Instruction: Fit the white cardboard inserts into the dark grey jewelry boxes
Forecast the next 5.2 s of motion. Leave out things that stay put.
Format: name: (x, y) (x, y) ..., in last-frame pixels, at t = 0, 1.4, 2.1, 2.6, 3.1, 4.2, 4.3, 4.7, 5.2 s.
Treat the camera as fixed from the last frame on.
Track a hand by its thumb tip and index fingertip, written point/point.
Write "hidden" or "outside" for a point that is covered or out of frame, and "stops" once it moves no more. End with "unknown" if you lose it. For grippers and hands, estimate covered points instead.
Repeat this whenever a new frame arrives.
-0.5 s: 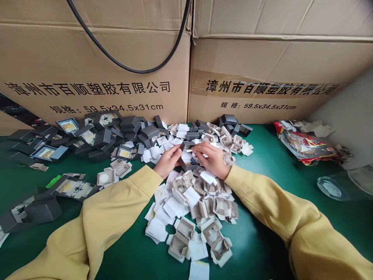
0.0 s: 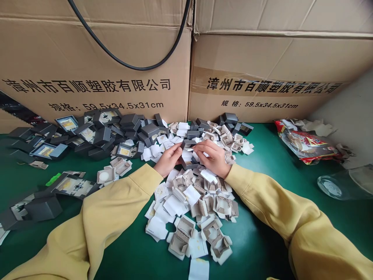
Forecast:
dark grey jewelry box: (188, 151) (187, 153) (174, 151) (173, 151) (177, 153) (178, 155) (178, 155) (178, 154) (179, 157)
left hand: (183, 148)/(185, 143) (187, 156)/(192, 149) (177, 146)/(180, 144) (176, 145)/(181, 144) (179, 146)/(183, 143) (179, 148)/(184, 145) (180, 148)/(184, 145) (179, 147)/(183, 144) (181, 150)/(185, 146)
right hand: (198, 151)/(193, 152) (194, 155)/(192, 151) (196, 147)/(193, 140) (193, 151)/(192, 141) (197, 147)/(196, 135) (195, 151)/(192, 136) (195, 150)/(193, 136) (195, 151)/(193, 136) (189, 156)/(189, 143)

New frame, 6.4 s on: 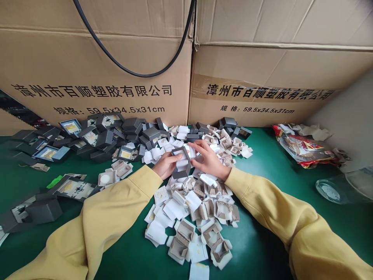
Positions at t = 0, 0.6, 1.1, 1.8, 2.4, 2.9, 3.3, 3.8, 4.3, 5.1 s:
dark grey jewelry box: (181, 161) (181, 163) (178, 154) (177, 156) (174, 153) (175, 153) (176, 155) (177, 156) (176, 155) (172, 152)
white cardboard insert: (191, 152) (191, 152) (192, 146) (192, 151) (189, 152) (186, 156) (186, 156) (186, 158) (185, 157) (181, 158)
left hand: (183, 154)/(187, 150) (185, 156)/(189, 153) (181, 149)/(182, 146) (181, 151)/(181, 147) (181, 152)/(179, 152) (181, 156)/(181, 152) (183, 158)/(182, 152) (187, 161)/(181, 152) (188, 161)/(180, 151) (179, 152)/(177, 150)
right hand: (192, 160)/(187, 145) (192, 158)/(187, 146) (194, 152)/(193, 142) (192, 159)/(192, 146) (190, 161)/(188, 147) (187, 165)/(184, 152) (187, 167)/(185, 152) (186, 168)/(185, 154) (187, 165)/(183, 153) (187, 166)/(181, 158)

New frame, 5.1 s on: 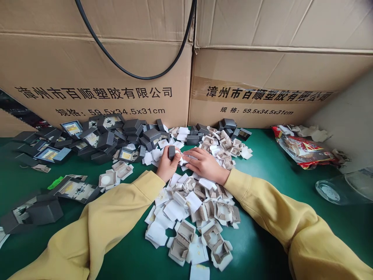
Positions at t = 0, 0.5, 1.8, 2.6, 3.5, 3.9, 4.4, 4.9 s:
dark grey jewelry box: (173, 153) (171, 152) (175, 154) (173, 153) (178, 155) (179, 155) stops
white cardboard insert: (181, 159) (180, 159) (180, 163) (179, 161) (189, 160) (188, 162) (190, 164) hidden
left hand: (179, 153)/(177, 151) (177, 151)/(176, 151) (180, 152)/(181, 154) (180, 151)/(180, 152) (187, 158)/(183, 152) (186, 158)/(182, 153) (187, 157)/(182, 153) (185, 155)/(183, 154)
right hand: (187, 167)/(181, 159) (188, 167)/(181, 160) (186, 175)/(182, 168) (186, 174)/(182, 164) (185, 169)/(184, 157) (185, 168)/(184, 165) (185, 168)/(185, 167) (185, 170)/(184, 168)

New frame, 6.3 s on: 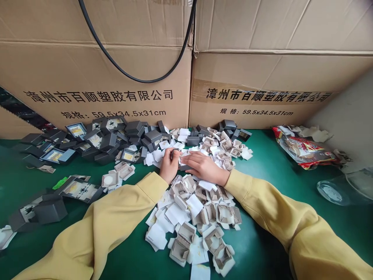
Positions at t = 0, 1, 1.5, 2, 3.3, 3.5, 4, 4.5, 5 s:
dark grey jewelry box: (173, 156) (179, 153) (178, 151) (179, 154) (188, 156) (189, 156) (190, 153) (193, 156) (190, 157)
white cardboard insert: (182, 159) hidden hidden (186, 157) (194, 163) (193, 164) (192, 164) (193, 169) (188, 171)
left hand: (177, 150)/(178, 153) (187, 157)/(182, 147) (184, 155)/(180, 141) (185, 157)/(177, 140) (191, 162)/(192, 153) (191, 162)/(191, 154) (191, 160)/(191, 156) (191, 161)/(191, 159) (189, 161)/(187, 158)
right hand: (186, 172)/(181, 164) (188, 169)/(185, 159) (188, 165)/(184, 156) (192, 156)/(190, 152) (194, 155)/(197, 160) (193, 156)/(197, 161) (192, 155)/(191, 150) (192, 157)/(199, 159) (190, 161)/(194, 162)

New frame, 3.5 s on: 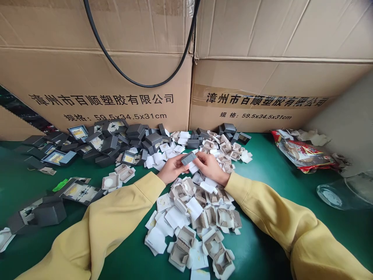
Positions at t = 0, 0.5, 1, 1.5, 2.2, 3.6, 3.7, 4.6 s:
dark grey jewelry box: (189, 159) (190, 156) (193, 159) (190, 160) (187, 158) (196, 168) (197, 169) (194, 164)
white cardboard insert: (193, 167) (192, 167) (193, 172) (188, 174) (187, 169) hidden hidden hidden
left hand: (191, 165)/(192, 157) (191, 163)/(191, 158) (191, 164)/(191, 162) (189, 164)/(187, 161) (185, 160)/(183, 155) (192, 177)/(196, 159) (192, 178)/(196, 161) (190, 176)/(190, 153)
right hand: (193, 158)/(197, 164) (192, 158)/(191, 153) (192, 159)/(199, 162) (191, 164)/(195, 165) (191, 161)/(191, 158) (191, 166)/(190, 164) (190, 168)/(190, 167) (189, 168)/(190, 161)

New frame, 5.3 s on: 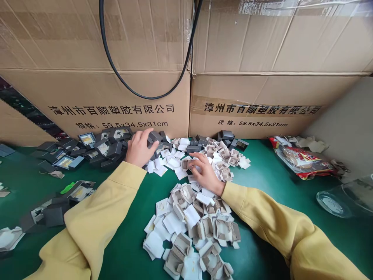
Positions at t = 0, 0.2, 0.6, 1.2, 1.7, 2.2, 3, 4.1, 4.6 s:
dark grey jewelry box: (153, 138) (143, 137) (133, 136) (129, 139) (126, 142) stops
dark grey jewelry box: (154, 147) (154, 147) (154, 147) (154, 147) (160, 146) (159, 141) (172, 162) (171, 160) (168, 158)
left hand: (157, 142)/(153, 130) (147, 140)/(141, 130) (140, 138)/(132, 129) (142, 138)/(136, 127) (158, 148)/(158, 139) (163, 147)/(156, 133) (167, 154)/(177, 159) (167, 153)/(176, 154) (163, 152)/(175, 153)
right hand: (195, 168)/(189, 167) (192, 168)/(187, 170) (191, 169)/(186, 172) (189, 171)/(185, 173) (189, 170)/(185, 174) (189, 171)/(185, 174) (186, 178)/(180, 170) (189, 171)/(188, 173) (191, 168)/(187, 166)

